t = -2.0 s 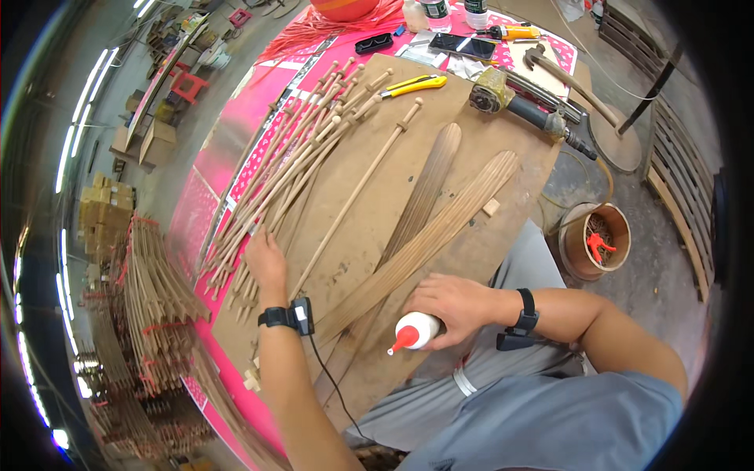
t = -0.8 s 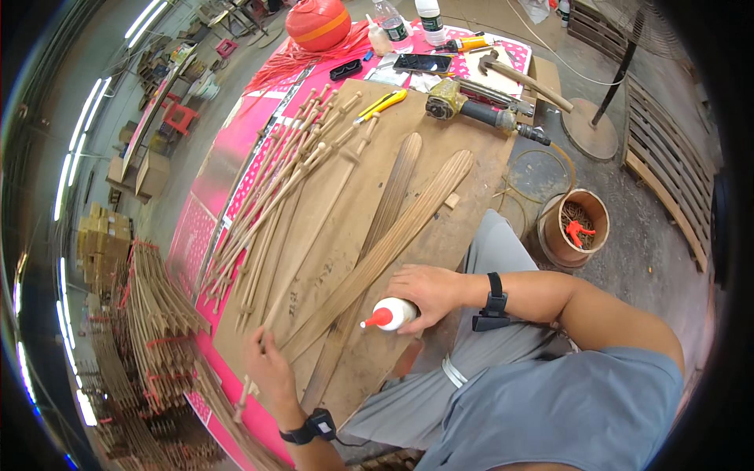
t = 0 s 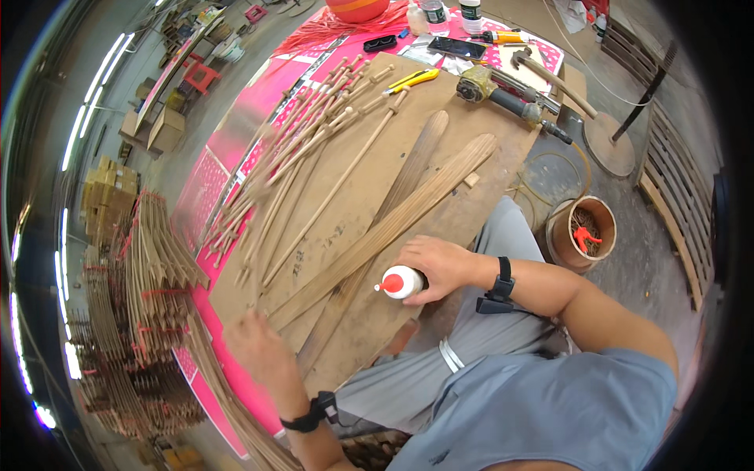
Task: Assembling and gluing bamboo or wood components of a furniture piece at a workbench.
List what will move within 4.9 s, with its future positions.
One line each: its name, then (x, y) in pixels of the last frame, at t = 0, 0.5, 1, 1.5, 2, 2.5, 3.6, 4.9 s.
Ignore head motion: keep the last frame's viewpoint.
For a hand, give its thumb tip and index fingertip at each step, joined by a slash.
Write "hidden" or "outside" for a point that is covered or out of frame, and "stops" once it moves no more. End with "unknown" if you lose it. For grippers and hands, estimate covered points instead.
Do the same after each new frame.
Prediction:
wooden dowel with ring brackets: (257, 230) (338, 257) (349, 255) (355, 267) (354, 273) (353, 275) (348, 271) (358, 261)
left hand: (256, 318)/(248, 307) (328, 294)/(314, 282) (325, 299)/(319, 294) (349, 293)/(342, 284) (354, 283)/(347, 275) (353, 289)/(344, 281) (292, 369)/(291, 370) (293, 369)/(300, 364)

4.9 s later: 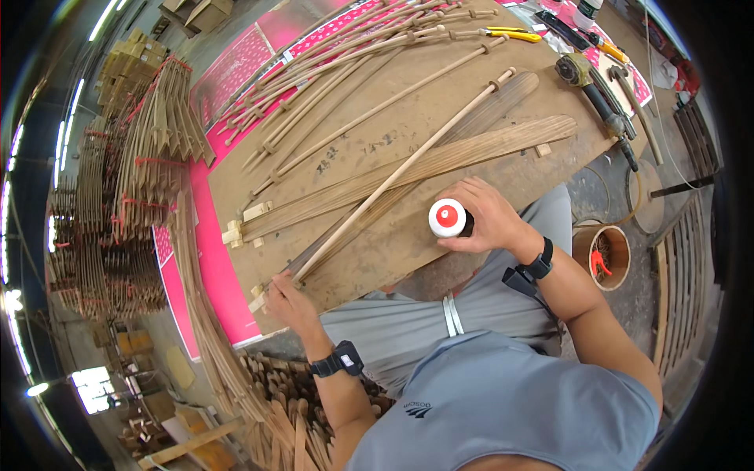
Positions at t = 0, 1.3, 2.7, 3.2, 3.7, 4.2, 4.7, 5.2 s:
white glue bottle with red nozzle: (449, 219) (447, 221) (450, 220) (451, 218) (451, 218) (447, 220) (430, 221) (441, 218)
wooden dowel with ring brackets: (389, 183) (396, 183) (380, 176) (381, 182) (387, 190) (398, 181) (404, 164) (397, 170)
left hand: (279, 276)/(287, 274) (289, 276)/(297, 269) (375, 198)/(359, 181) (375, 199)/(371, 187) (376, 206)/(374, 195) (365, 213)/(361, 205) (348, 214)/(343, 205) (354, 210)/(349, 201)

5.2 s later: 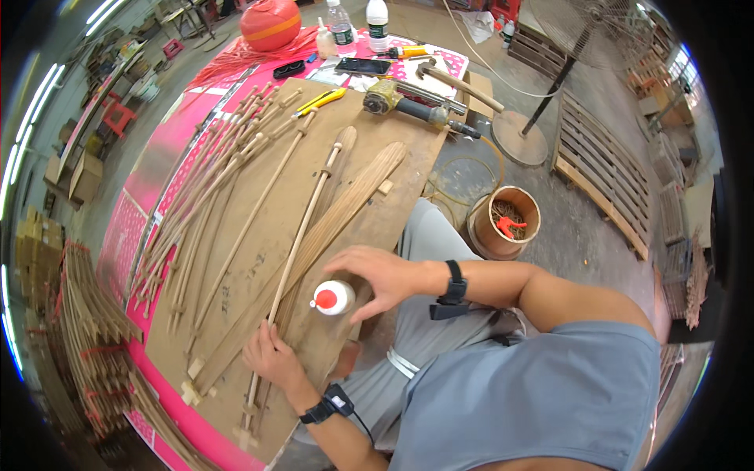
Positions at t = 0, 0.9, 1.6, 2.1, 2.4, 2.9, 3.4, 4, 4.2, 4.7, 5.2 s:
white glue bottle with red nozzle: (333, 298) (329, 303) (381, 150) (372, 160) (370, 163) (366, 168) (364, 169) (364, 172) (363, 177) (362, 179) (365, 214)
right hand: (352, 323)/(332, 283) (334, 283)/(321, 312) (364, 168)/(383, 136) (356, 176)/(374, 145) (354, 178)/(372, 149) (351, 185)/(368, 152) (350, 187)/(366, 154) (351, 187)/(363, 156) (352, 190)/(362, 158) (362, 190)/(360, 160) (356, 237)/(362, 196)

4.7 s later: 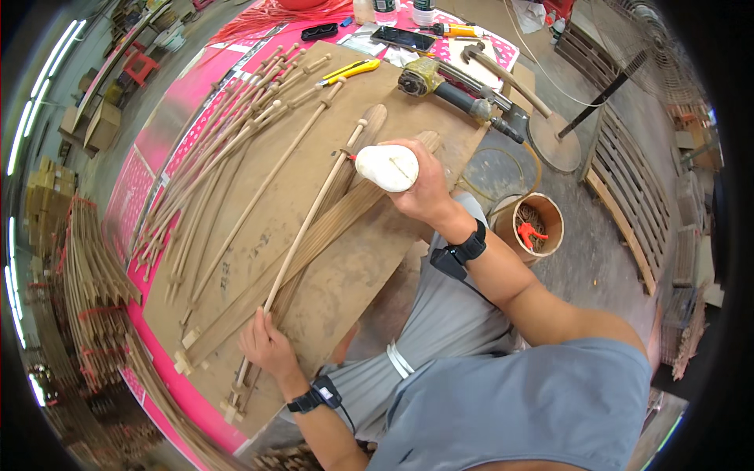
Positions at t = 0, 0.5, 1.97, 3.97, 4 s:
white glue bottle with red nozzle: (385, 167) (380, 215) (337, 276) (259, 390) (259, 390)
wooden dowel with ring brackets: (291, 254) (288, 265) (282, 284) (259, 294) (259, 294)
left hand: (266, 316)/(258, 310) (271, 313)/(263, 306) (279, 305)/(270, 300) (269, 286)/(253, 283) (269, 286)/(253, 283)
right hand: (384, 179)/(386, 146) (370, 236)/(383, 191) (346, 293)/(332, 245) (280, 386)/(246, 373) (280, 386)/(245, 373)

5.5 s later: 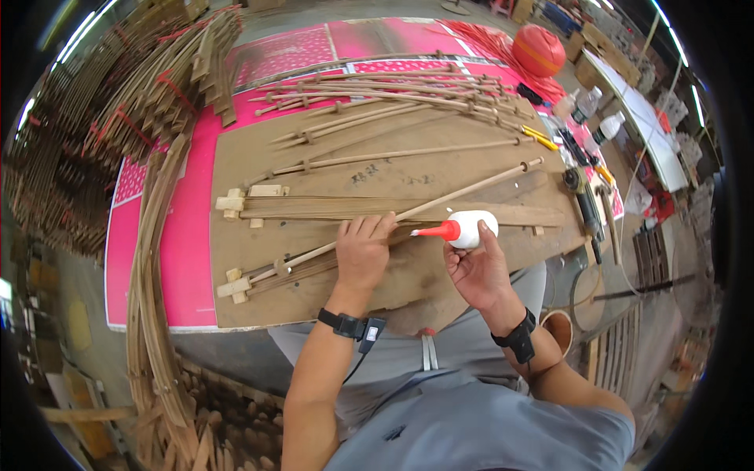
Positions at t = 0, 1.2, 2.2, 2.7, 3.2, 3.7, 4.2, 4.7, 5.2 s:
white glue bottle with red nozzle: (468, 230) (473, 246) stops
yellow and black pneumatic nail gun: (584, 206) (584, 206) (584, 206) (584, 206) (584, 206) (584, 206) (579, 195) (584, 175) (503, 192)
wooden dowel with ring brackets: (398, 218) (432, 208) (408, 222) (414, 219) (426, 214) (424, 214) (417, 219) stops
left hand: (391, 230)/(392, 216) (364, 230)/(361, 221) (380, 237)/(381, 226) (381, 235)/(381, 224) (372, 232)/(371, 224) (369, 234)/(369, 225) (376, 236)/(378, 226) (384, 237)/(384, 228) (384, 238)/(385, 227)
right hand: (483, 221)/(456, 223) (510, 238)/(489, 259) (513, 238)/(497, 262) (515, 238)/(498, 260) (505, 236)/(489, 257) (525, 219)/(520, 232) (568, 206)/(583, 194) (572, 180)/(578, 177) (489, 210)/(492, 198)

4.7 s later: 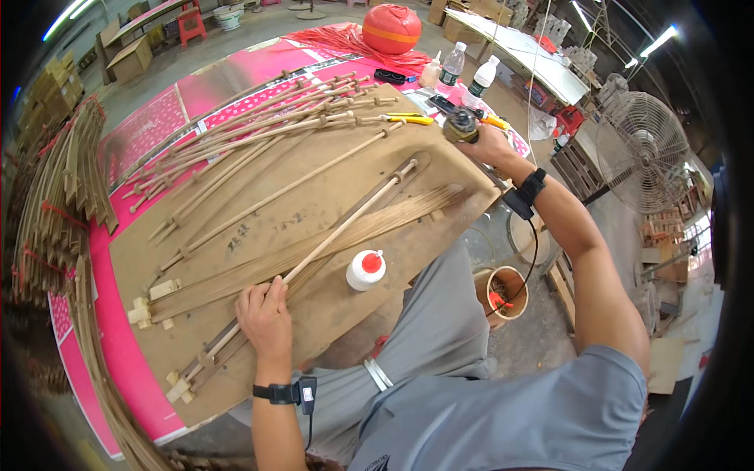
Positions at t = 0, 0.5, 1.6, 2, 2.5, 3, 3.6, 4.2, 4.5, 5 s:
white glue bottle with red nozzle: (366, 270) (366, 270) (366, 270) (366, 270) (366, 270) (366, 270) (366, 270) (366, 270) (350, 277) (351, 275)
yellow and black pneumatic nail gun: (470, 135) (376, 201) (371, 202) (359, 212) (353, 215) (354, 218) (459, 152) (477, 163) stops
wooden dowel with ring brackets: (297, 270) (300, 267) (297, 273) (296, 272) (296, 272) (297, 270) (295, 268) (323, 236) stops
left hand: (284, 289)/(279, 281) (284, 290)/(279, 280) (286, 291)/(281, 282) (286, 291)/(281, 281) (286, 290)/(281, 280) (287, 289)/(282, 278) (285, 286)/(280, 278) (274, 230)/(265, 209) (265, 208)/(257, 194) (261, 205)/(254, 198)
right hand: (459, 145)/(465, 138) (371, 223)/(374, 207) (375, 224)/(370, 206) (369, 235)/(360, 215) (361, 240)/(356, 220) (359, 241)/(358, 222) (467, 166)/(462, 153) (375, 293)/(370, 260) (343, 302)/(339, 265) (345, 300)/(342, 264)

